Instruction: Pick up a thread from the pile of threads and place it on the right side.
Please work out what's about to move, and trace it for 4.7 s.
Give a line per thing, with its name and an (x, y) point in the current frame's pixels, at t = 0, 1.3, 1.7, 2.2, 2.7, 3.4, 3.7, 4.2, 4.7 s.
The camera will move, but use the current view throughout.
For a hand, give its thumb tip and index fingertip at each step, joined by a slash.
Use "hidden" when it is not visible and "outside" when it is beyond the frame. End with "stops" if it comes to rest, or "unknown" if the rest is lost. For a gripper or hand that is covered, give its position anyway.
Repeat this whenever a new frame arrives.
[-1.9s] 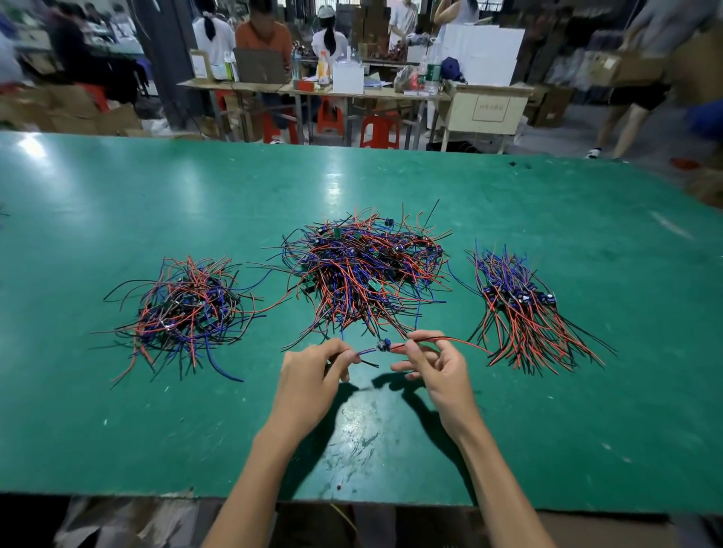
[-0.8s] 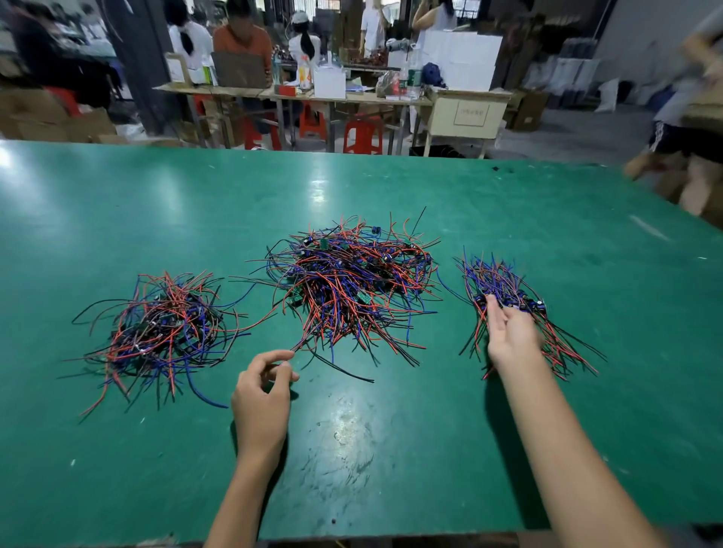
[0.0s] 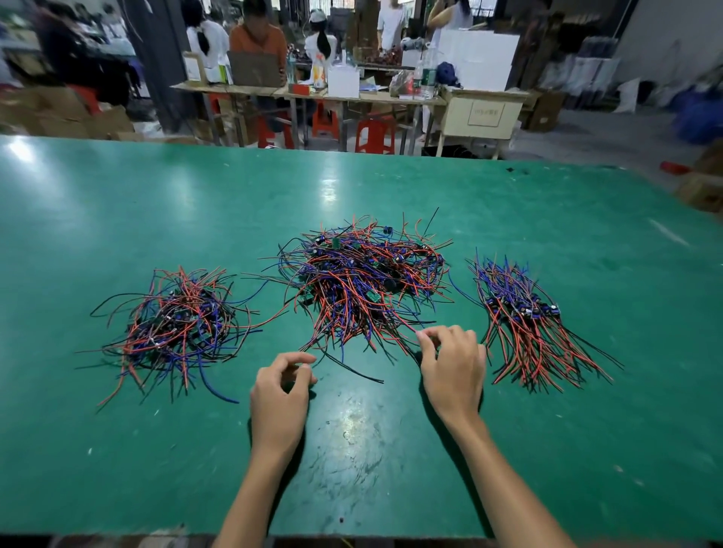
small green circuit module with colored wires: hidden (365, 328) (335, 332) (375, 340) (288, 288) (183, 304) stops
small circuit module with red, blue and black wires: hidden hidden (403, 333) (403, 333) (403, 333) (406, 333) (380, 357) (400, 362) (427, 368)
left hand: (304, 368)/(312, 357) (352, 324)/(380, 333) (329, 334)/(353, 338) (372, 341)/(396, 343) (299, 298)/(297, 287) (379, 344)/(387, 350) (371, 344)/(383, 342) (387, 357)/(400, 350) (346, 333)/(346, 328)
right hand: (424, 332)/(426, 339) (479, 341)/(472, 343) (499, 351)/(501, 340) (409, 365)/(407, 361) (400, 370)/(404, 360) (425, 351)/(424, 348) (397, 364)/(404, 358) (411, 349)/(403, 366) (428, 345)/(428, 369)

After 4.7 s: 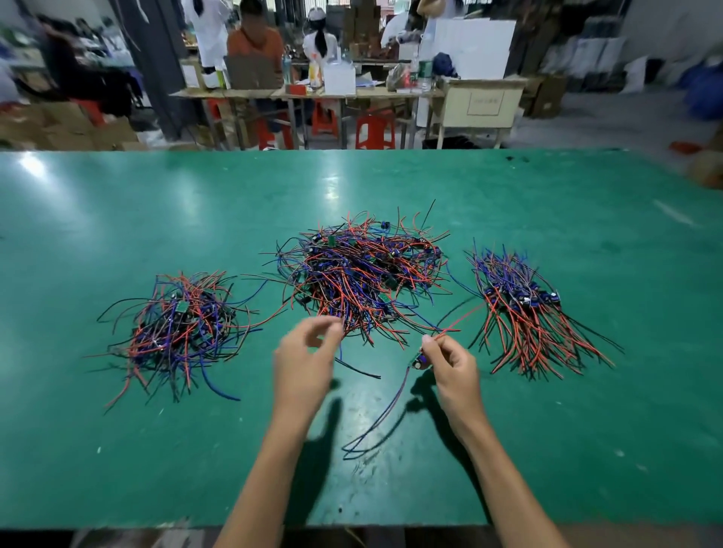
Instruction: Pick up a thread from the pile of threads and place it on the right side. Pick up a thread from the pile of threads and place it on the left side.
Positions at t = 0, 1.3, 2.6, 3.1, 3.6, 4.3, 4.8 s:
small circuit module with red, blue and black wires: (423, 359) (406, 380) (372, 354) (392, 348) (412, 359) (402, 376) (401, 383)
left hand: (340, 327)/(340, 323) (403, 364)/(409, 373) (369, 341)/(377, 338) (380, 345)/(391, 351) (402, 370)/(400, 363) (393, 368)/(396, 354) (397, 370)/(402, 369)
right hand: (423, 337)/(423, 360) (403, 352)/(388, 356) (378, 363)/(384, 345) (405, 344)/(401, 352) (421, 342)/(412, 333) (404, 354)/(392, 344) (399, 361)/(403, 363)

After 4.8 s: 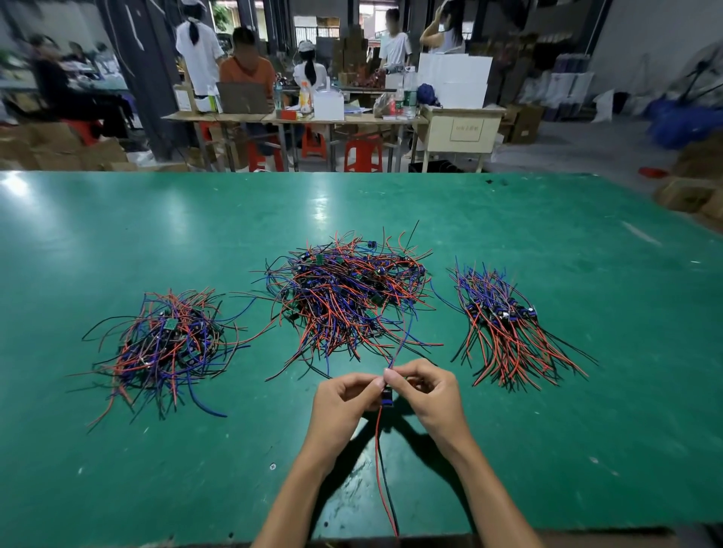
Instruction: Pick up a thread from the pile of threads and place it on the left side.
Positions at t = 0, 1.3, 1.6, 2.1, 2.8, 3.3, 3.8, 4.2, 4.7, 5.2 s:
small circuit module with red, blue and black wires: (386, 395) (381, 426) (376, 417) (401, 373) (430, 346) (481, 305) hidden hidden hidden hidden
small circuit module with red, blue and black wires: hidden hidden hidden hidden hidden hidden hidden (337, 372) (359, 370) (377, 356)
left hand: (383, 383)/(388, 382) (391, 415)/(380, 421) (389, 401)/(382, 406) (372, 384)/(381, 385) (353, 376)/(351, 373) (321, 364)/(330, 360) (322, 365)/(331, 364) (316, 353)/(333, 352) (350, 375)/(350, 371) (344, 372)/(324, 344)
right hand: (385, 374)/(389, 376) (422, 348)/(407, 349) (406, 350)/(389, 362) (434, 353)/(427, 347) (459, 315)/(446, 315) (450, 286)/(454, 279) (419, 298)/(416, 303) (342, 383)/(340, 379) (417, 342)/(404, 347) (420, 345)/(407, 349)

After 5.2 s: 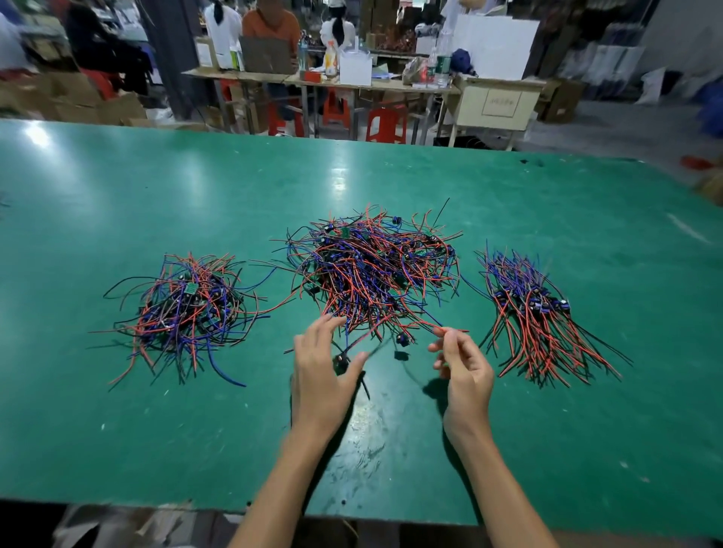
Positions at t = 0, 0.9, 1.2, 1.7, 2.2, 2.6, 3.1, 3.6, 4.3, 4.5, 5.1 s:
small circuit module with red, blue and black wires: (340, 364) (212, 280) hidden hidden hidden hidden hidden hidden hidden hidden hidden
small circuit module with red, blue and black wires: (403, 339) (352, 370) (352, 370) (374, 361) (352, 338) (244, 283) hidden hidden hidden hidden hidden
loose black wire: (364, 384) (364, 384) (364, 384) (364, 384) (364, 384) (364, 384) (364, 384) (314, 342) (361, 384) (354, 393) (378, 358)
left hand: (366, 352)/(347, 322) (191, 260)/(232, 273) (208, 298)/(213, 304) (385, 368)/(384, 350) (350, 328)/(359, 343) (259, 264)/(266, 269) (305, 313)/(301, 306) (335, 346)/(330, 351) (355, 370)/(339, 377) (351, 369)/(337, 379) (362, 353)/(373, 343)
right hand: (449, 331)/(435, 334) (405, 351)/(406, 339) (356, 382)/(359, 348) (381, 367)/(383, 361) (410, 354)/(406, 365) (409, 352)/(403, 366) (392, 367)/(392, 380) (392, 370)/(390, 370) (375, 370)/(376, 343) (371, 374)/(369, 377) (407, 354)/(396, 360)

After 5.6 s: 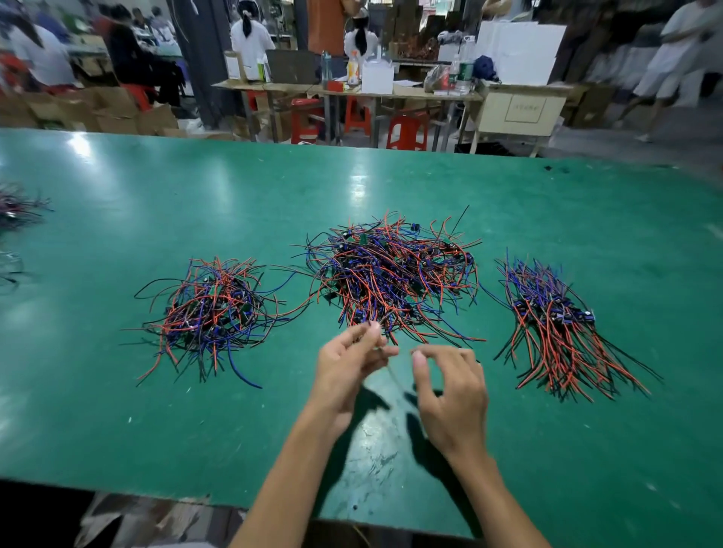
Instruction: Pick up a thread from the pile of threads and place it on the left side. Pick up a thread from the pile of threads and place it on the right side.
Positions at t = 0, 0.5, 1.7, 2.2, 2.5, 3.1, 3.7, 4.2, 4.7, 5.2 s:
small circuit module with red, blue and black wires: hidden hidden (406, 348) (405, 368) (390, 374) (436, 365) (436, 365) (433, 364) (419, 373) (422, 379)
left hand: (379, 327)/(384, 330) (282, 297)/(275, 283) (417, 400)/(409, 390) (398, 396)/(406, 398) (387, 398)/(405, 403) (408, 397)/(413, 396) (425, 357)/(430, 358) (441, 356)/(444, 362) (424, 363)/(430, 363) (426, 369)/(430, 387)
right hand: (422, 353)/(416, 352) (457, 340)/(459, 346) (452, 373)/(451, 383) (389, 311)/(391, 319) (337, 289)/(339, 298) (425, 342)/(421, 342) (445, 352)/(440, 348) (445, 350)/(433, 351) (443, 352)/(432, 359) (433, 361)/(420, 363)

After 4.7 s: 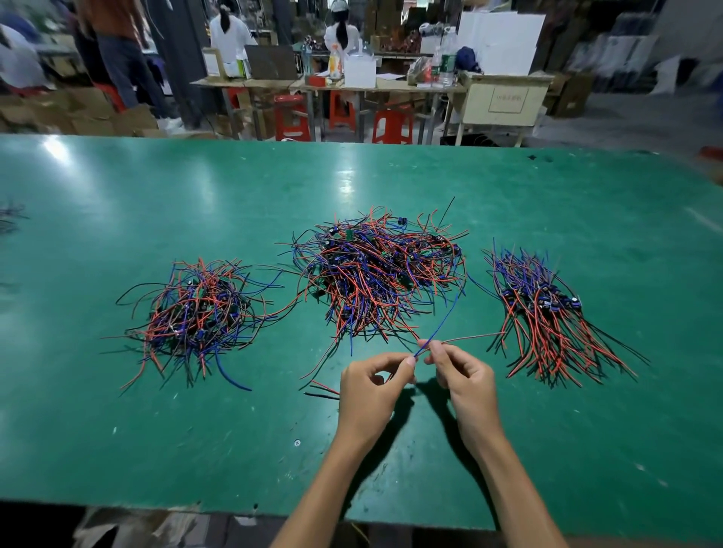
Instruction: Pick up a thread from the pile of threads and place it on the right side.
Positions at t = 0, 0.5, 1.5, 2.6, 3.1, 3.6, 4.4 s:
small circuit module with red, blue and black wires: (409, 367) (413, 373) (410, 381) (412, 351) (429, 349) (417, 360) (415, 373)
left hand: (413, 357)/(420, 357) (416, 363)/(421, 381) (423, 364)/(430, 376) (404, 350)/(406, 354) (314, 350)/(312, 355) (416, 351)/(429, 352) (418, 365)/(427, 380)
right hand: (433, 345)/(421, 353) (423, 354)/(409, 357) (485, 335)/(468, 322) (428, 349)/(419, 353) (444, 340)/(437, 348) (421, 349)/(415, 352) (421, 356)/(406, 359)

